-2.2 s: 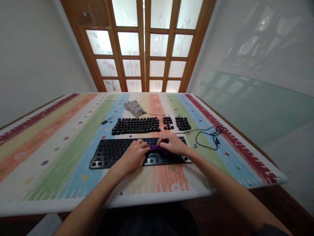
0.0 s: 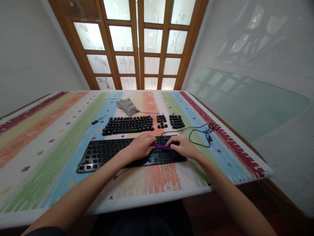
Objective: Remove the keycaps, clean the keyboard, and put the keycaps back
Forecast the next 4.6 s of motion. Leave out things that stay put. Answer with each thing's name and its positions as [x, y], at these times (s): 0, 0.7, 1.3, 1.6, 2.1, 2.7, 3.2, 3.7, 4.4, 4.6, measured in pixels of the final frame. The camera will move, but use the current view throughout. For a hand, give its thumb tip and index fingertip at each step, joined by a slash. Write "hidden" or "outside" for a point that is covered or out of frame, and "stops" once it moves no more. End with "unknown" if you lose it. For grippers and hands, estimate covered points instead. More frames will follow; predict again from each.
purple cleaning cloth: [164, 147] [166, 147] [171, 146] [176, 146] [185, 146] [191, 146] [190, 144] [165, 140] [94, 155] [89, 157]
left hand: [153, 146]/[154, 147] [153, 146]/[159, 150] [159, 146]/[163, 149] [163, 146]/[167, 148] [171, 146]/[174, 147] [175, 145]/[179, 147] [176, 144]/[179, 146] [165, 148]/[170, 133] [90, 155]/[90, 154] [81, 158]/[84, 157]
right hand: [171, 146]/[166, 148] [175, 145]/[170, 147] [179, 143]/[176, 146] [184, 143]/[180, 146] [192, 143]/[188, 146] [198, 142]/[193, 145] [197, 139]/[192, 142] [174, 138]/[169, 139] [109, 159]/[106, 158] [101, 159]/[97, 158]

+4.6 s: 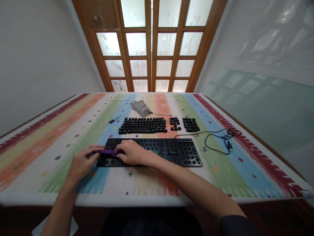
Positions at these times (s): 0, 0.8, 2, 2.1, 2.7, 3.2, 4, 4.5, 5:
purple cleaning cloth: [108, 153] [108, 153] [112, 155] [111, 154] [113, 154] [118, 155] [126, 156] [137, 157] [152, 157]
left hand: [102, 152]/[104, 152] [101, 152]/[103, 154] [106, 157]/[106, 155] [107, 156]/[106, 155] [106, 158]/[109, 155] [106, 158]/[113, 157] [115, 159]/[118, 153] [136, 165]/[130, 155] [145, 167]/[146, 156]
right hand: [119, 156]/[115, 155] [111, 158]/[114, 156] [119, 155]/[116, 156] [118, 155]/[116, 156] [121, 155]/[118, 155] [127, 155]/[121, 155] [134, 155]/[128, 155] [144, 154]/[137, 155] [158, 154]/[151, 155]

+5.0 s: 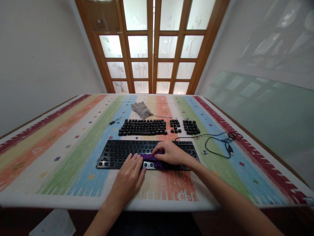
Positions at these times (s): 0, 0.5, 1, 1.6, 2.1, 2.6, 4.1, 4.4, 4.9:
purple cleaning cloth: [152, 159] [164, 159] [169, 159] [168, 157] [172, 158] [182, 158] [194, 157] [195, 157] [201, 158]
left hand: [144, 170]/[145, 159] [157, 172]/[157, 160] [163, 172]/[162, 160] [163, 168]/[163, 160] [166, 171]/[166, 160] [175, 176]/[176, 163] [193, 175]/[191, 161] [196, 179]/[192, 165] [210, 189]/[204, 163]
right hand: [158, 157]/[151, 157] [170, 155]/[164, 157] [176, 158]/[170, 158] [171, 159]/[170, 158] [176, 159]/[174, 159] [188, 159]/[186, 159] [199, 156]/[198, 156] [201, 157]/[197, 156] [208, 160]/[198, 156]

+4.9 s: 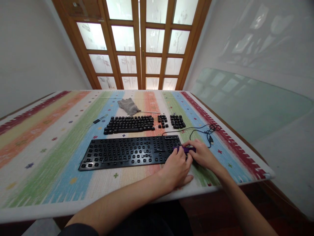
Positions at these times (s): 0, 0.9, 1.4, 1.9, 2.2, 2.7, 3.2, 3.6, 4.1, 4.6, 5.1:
purple cleaning cloth: [185, 150] [146, 163] [104, 163] [86, 162] [88, 163] [90, 162] [93, 164] [99, 164] [109, 164] [120, 163] [129, 162]
left hand: [193, 177]/[188, 154] [148, 162]/[150, 157] [96, 160]/[99, 160] [77, 166]/[83, 163] [80, 168]/[84, 166] [88, 167]/[89, 165] [88, 167]/[88, 164] [89, 166]/[92, 163] [89, 168]/[97, 162] [100, 167]/[107, 161] [113, 164]/[116, 160]
right hand: [191, 151]/[183, 148] [158, 157]/[151, 154] [115, 162]/[109, 164] [94, 166]/[96, 164] [98, 164]/[97, 163] [98, 165]/[99, 164] [100, 165]/[101, 163] [103, 163]/[105, 161] [111, 161]/[113, 159] [121, 159]/[121, 158] [129, 160]/[129, 159]

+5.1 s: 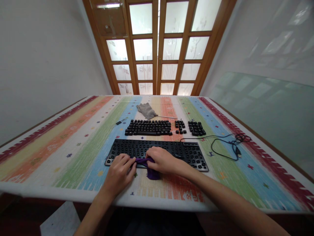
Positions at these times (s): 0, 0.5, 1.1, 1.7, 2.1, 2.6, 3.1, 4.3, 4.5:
purple cleaning cloth: [148, 164] [155, 164] [158, 163] [168, 166] [165, 166] [175, 170] [182, 169] [195, 170] [195, 168]
left hand: [135, 163]/[137, 160] [137, 165]/[143, 161] [135, 166]/[145, 160] [145, 166]/[156, 163] [150, 166]/[157, 163] [160, 168]/[165, 165] [168, 171]/[173, 167] [174, 172]/[179, 172] [178, 170]/[180, 172]
right hand: [148, 162]/[147, 161] [157, 162]/[155, 161] [160, 161]/[159, 161] [171, 163]/[171, 164] [162, 166]/[161, 162] [177, 165]/[174, 167] [185, 165]/[182, 166] [198, 167]/[195, 169] [198, 166]/[196, 168]

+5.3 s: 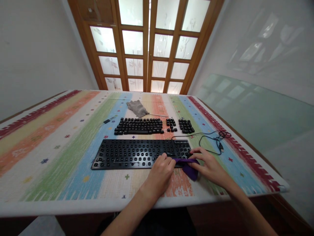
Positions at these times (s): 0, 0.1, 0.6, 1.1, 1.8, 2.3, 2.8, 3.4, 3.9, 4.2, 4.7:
purple cleaning cloth: [187, 165] [187, 166] [194, 164] [200, 161] [205, 162] [206, 163] [216, 157] [194, 165] [200, 157] [185, 164] [140, 121]
left hand: [169, 167]/[174, 170] [169, 167]/[174, 170] [177, 170]/[180, 172] [187, 176]/[188, 170] [195, 173]/[196, 165] [196, 176]/[196, 169] [201, 189]/[198, 186] [189, 186]/[189, 179] [188, 186]/[189, 177] [185, 176]/[185, 159] [136, 123]/[138, 120]
right hand: [190, 162]/[188, 163] [190, 162]/[189, 164] [197, 159]/[196, 161] [202, 156]/[200, 156] [208, 156]/[209, 157] [209, 157]/[210, 157] [226, 156]/[225, 154] [192, 161]/[192, 159] [199, 150]/[200, 153] [188, 158]/[188, 160] [188, 162]/[185, 160]

